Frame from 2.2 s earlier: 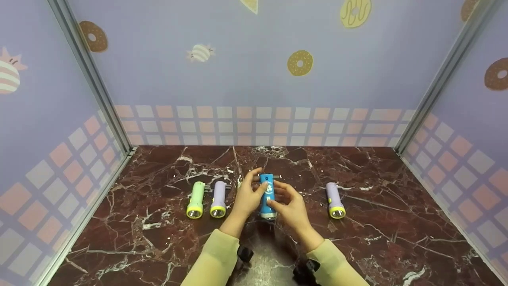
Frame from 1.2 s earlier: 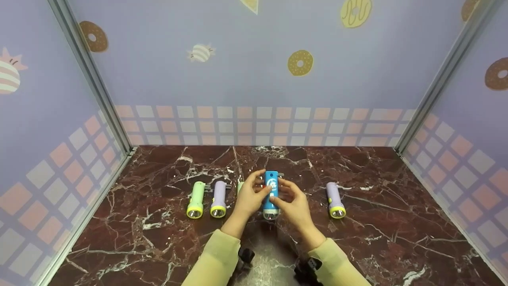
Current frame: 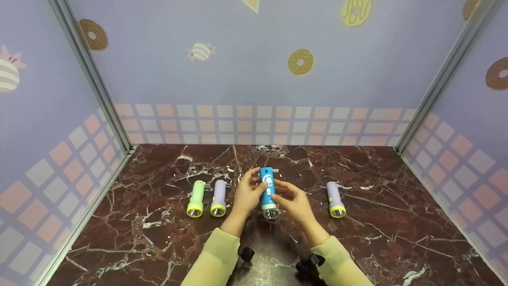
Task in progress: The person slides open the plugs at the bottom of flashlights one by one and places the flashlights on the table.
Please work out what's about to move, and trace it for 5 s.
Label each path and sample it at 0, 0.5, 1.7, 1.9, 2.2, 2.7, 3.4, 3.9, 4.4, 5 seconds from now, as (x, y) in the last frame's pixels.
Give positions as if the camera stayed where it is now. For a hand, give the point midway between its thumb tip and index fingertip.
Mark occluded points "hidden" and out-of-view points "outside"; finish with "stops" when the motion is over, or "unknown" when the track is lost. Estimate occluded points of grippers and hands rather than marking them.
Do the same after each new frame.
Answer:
blue flashlight: (268, 189) (270, 189) (287, 188) (289, 189) (291, 190) (292, 195) (292, 199) stops
left hand: (261, 172) (264, 172) (282, 171) (283, 172) (284, 174) (283, 181) (283, 187) unknown
right hand: (270, 185) (273, 185) (290, 184) (291, 184) (293, 186) (294, 190) stops

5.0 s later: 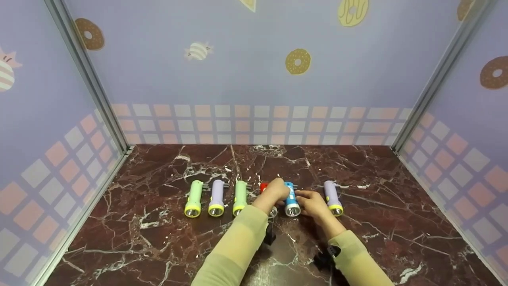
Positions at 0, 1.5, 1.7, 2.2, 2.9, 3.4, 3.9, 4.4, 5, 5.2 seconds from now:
purple flashlight with yellow rim: (333, 198) (333, 198) (333, 198) (333, 198) (333, 197) (333, 197) (333, 194) (332, 189) (327, 185) (324, 183)
left hand: (282, 186) (299, 173) (306, 174) (318, 185) (327, 196) (330, 200) (330, 196) (328, 189) (320, 184) (317, 183)
right hand: (293, 192) (311, 181) (319, 178) (334, 179) (334, 189) (332, 191) (331, 190) (331, 184) (325, 179) (323, 178)

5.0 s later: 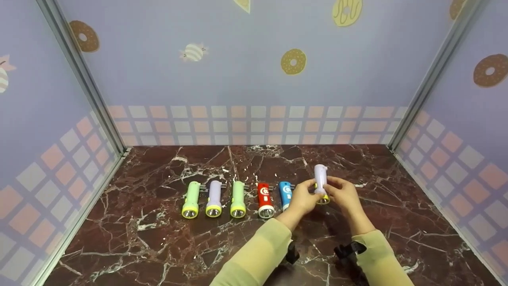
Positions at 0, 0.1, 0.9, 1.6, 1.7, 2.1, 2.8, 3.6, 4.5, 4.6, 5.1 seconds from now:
purple flashlight with yellow rim: (321, 184) (318, 183) (304, 179) (288, 181) (286, 181) (282, 184) (284, 184) (285, 186) (280, 189) (279, 190) (271, 195)
left hand: (317, 184) (314, 183) (299, 181) (284, 184) (282, 185) (278, 187) (279, 189) (280, 191) (272, 183) (271, 182) (265, 178)
right hand: (322, 178) (320, 177) (306, 175) (290, 177) (289, 178) (284, 180) (285, 179) (285, 179) (281, 182) (280, 182) (273, 188)

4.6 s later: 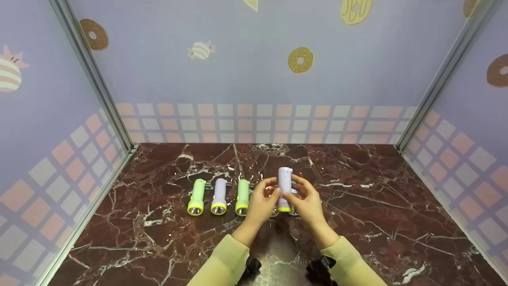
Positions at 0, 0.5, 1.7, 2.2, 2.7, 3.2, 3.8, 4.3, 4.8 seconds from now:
purple flashlight with yellow rim: (284, 189) (277, 195) (273, 199) stops
right hand: (285, 181) (278, 187) (272, 191) stops

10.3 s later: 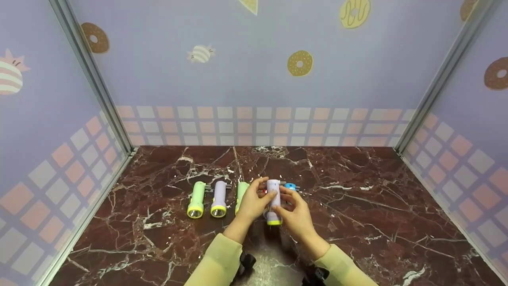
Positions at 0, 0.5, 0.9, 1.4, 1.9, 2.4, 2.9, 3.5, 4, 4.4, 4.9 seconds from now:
purple flashlight with yellow rim: (274, 202) (274, 201) (273, 201) (270, 198) (269, 198) (270, 197) (277, 195) (288, 190) (297, 188) (302, 188) (310, 190)
left hand: (269, 182) (270, 184) (269, 183) (264, 180) (264, 180) (265, 179) (272, 176) (282, 171) (291, 170) (298, 170) (305, 171)
right hand: (273, 193) (273, 193) (273, 192) (272, 192) (270, 195) (271, 194) (279, 191) (289, 187) (298, 185) (305, 185) (311, 185)

